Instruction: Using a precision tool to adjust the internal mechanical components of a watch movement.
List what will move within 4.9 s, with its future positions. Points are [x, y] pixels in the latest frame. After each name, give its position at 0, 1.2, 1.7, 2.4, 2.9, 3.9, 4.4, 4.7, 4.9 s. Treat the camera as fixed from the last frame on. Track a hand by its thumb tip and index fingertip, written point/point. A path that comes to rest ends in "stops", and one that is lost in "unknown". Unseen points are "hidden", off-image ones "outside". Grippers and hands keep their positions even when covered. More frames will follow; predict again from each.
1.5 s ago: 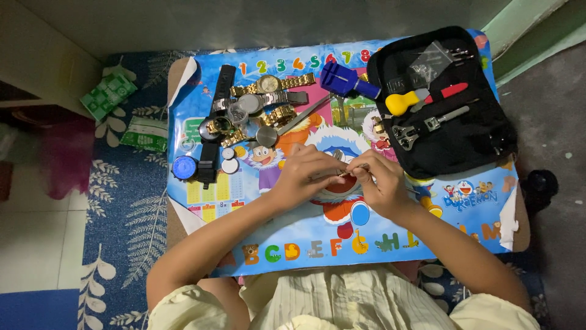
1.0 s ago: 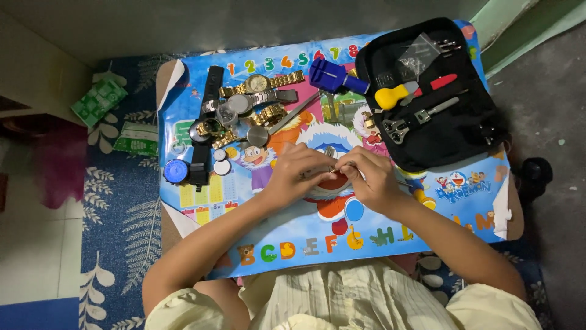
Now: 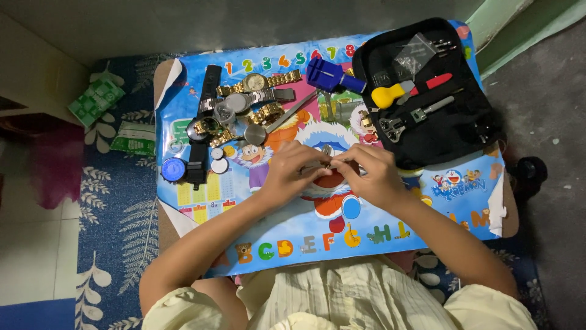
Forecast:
thin metal pin punch: hidden hidden hidden [316, 161] [314, 160] [339, 150] [341, 152] stops
left hand: [333, 168]/[331, 159] [319, 156]/[325, 151] [318, 155]/[322, 154] [322, 162]/[307, 165] [324, 166]/[298, 168] [323, 163]/[309, 167] [323, 161]/[322, 172] [330, 180]/[329, 180] [328, 179]/[327, 180]
right hand: [335, 157]/[336, 162] [333, 155]/[328, 152] [328, 156]/[325, 153] [329, 157]/[330, 159] [326, 153]/[327, 161] [330, 151]/[336, 167] [334, 152]/[342, 174] stops

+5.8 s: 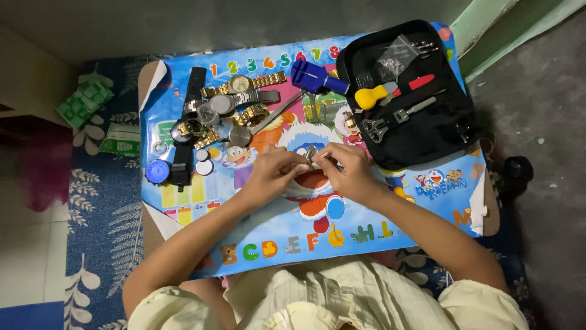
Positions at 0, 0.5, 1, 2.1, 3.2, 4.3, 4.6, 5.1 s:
short gold watch band section: [310, 163] [311, 159] [311, 171] [309, 179] [303, 176] [300, 169] stops
thin metal pin punch: [322, 157] [331, 145] [338, 140] hidden hidden hidden hidden [317, 156]
left hand: [308, 165]/[310, 162] [309, 164]/[311, 159] [309, 164]/[307, 162] [312, 190]/[309, 173] [299, 173]/[293, 173] [297, 172]/[287, 171] [298, 171]/[288, 169] [289, 157]/[285, 158]
right hand: [317, 154]/[317, 164] [327, 144]/[325, 158] [329, 141]/[327, 153] [334, 139]/[334, 153] [310, 178]/[317, 182] [311, 177]/[321, 181] [311, 176]/[321, 179] [315, 174]/[320, 174]

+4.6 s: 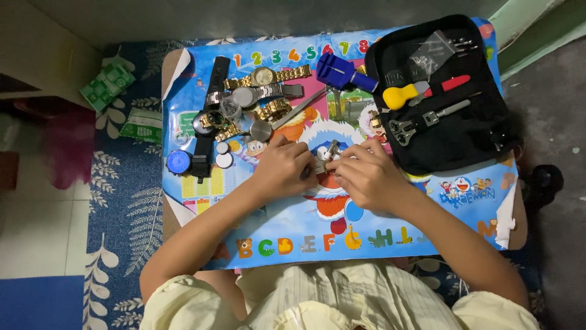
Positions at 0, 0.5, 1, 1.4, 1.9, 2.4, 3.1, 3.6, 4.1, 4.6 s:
thin metal pin punch: hidden [340, 156] [344, 162] [352, 159] [345, 164] [350, 161] [347, 162] hidden hidden hidden
left hand: [318, 169]/[307, 166] [310, 154]/[305, 155] [314, 162]/[311, 165] [323, 169]/[318, 173] [326, 170]/[320, 173] [327, 171]/[319, 172] [328, 173]/[318, 176] [328, 172]/[319, 173] [313, 154]/[306, 158] [339, 127]/[336, 124]
right hand: [332, 176]/[341, 180] [337, 175]/[342, 174] [341, 164]/[338, 162] [345, 161]/[333, 162] [340, 166]/[329, 167] [345, 162]/[332, 165] [344, 163]/[331, 168] [330, 178]/[330, 177] [324, 189]/[326, 190] [320, 200]/[325, 201]

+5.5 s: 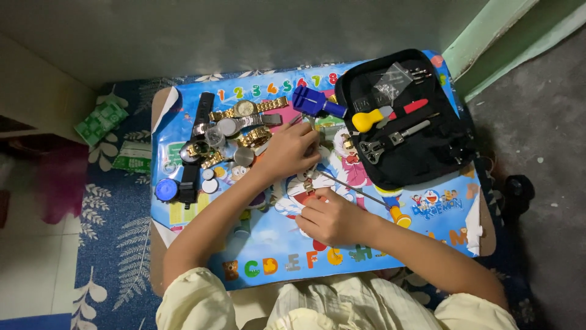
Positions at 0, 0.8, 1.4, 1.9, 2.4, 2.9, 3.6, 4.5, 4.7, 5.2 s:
small metal watchmaker's hammer: [346, 186] [346, 186] [348, 186] [349, 187] [340, 193] [336, 196] [341, 207] [334, 219] [334, 226] [335, 241]
short gold watch band section: [309, 185] [309, 186] [308, 185] [349, 140] [348, 145] [346, 144] [344, 143] hidden hidden hidden
left hand: [323, 154]/[312, 145] [321, 146]/[312, 141] [323, 148]/[316, 145] [326, 186]/[326, 169] [318, 197]/[308, 183] [309, 208]/[303, 186] [295, 210]/[317, 191] [291, 197]/[322, 187] [293, 204]/[319, 197] [296, 220]/[307, 221]
right hand: [299, 221]/[303, 221] [299, 222]/[298, 220] [312, 197]/[312, 200] [352, 138]/[355, 158] [349, 147]/[353, 163] [346, 147]/[347, 163] [343, 148]/[347, 162] [341, 150]/[347, 163] stops

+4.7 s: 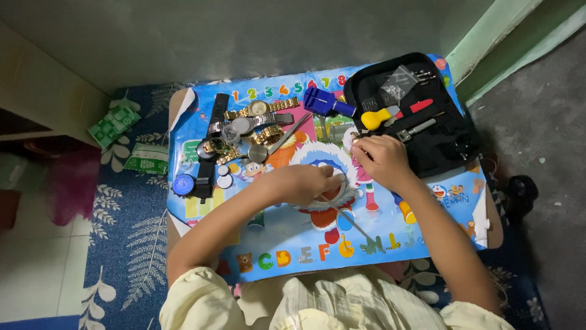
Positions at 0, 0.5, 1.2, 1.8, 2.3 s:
small metal watchmaker's hammer: [348, 218] [350, 232] [348, 243] stops
left hand: [307, 199]/[331, 192] [310, 214]/[321, 215] [323, 189]/[336, 183] [332, 161]/[324, 152] [334, 159]/[333, 162]
right hand: [351, 145]/[356, 156] [350, 147]/[356, 155] [349, 148]/[355, 155] [347, 159]/[336, 151] [347, 155]/[333, 157]

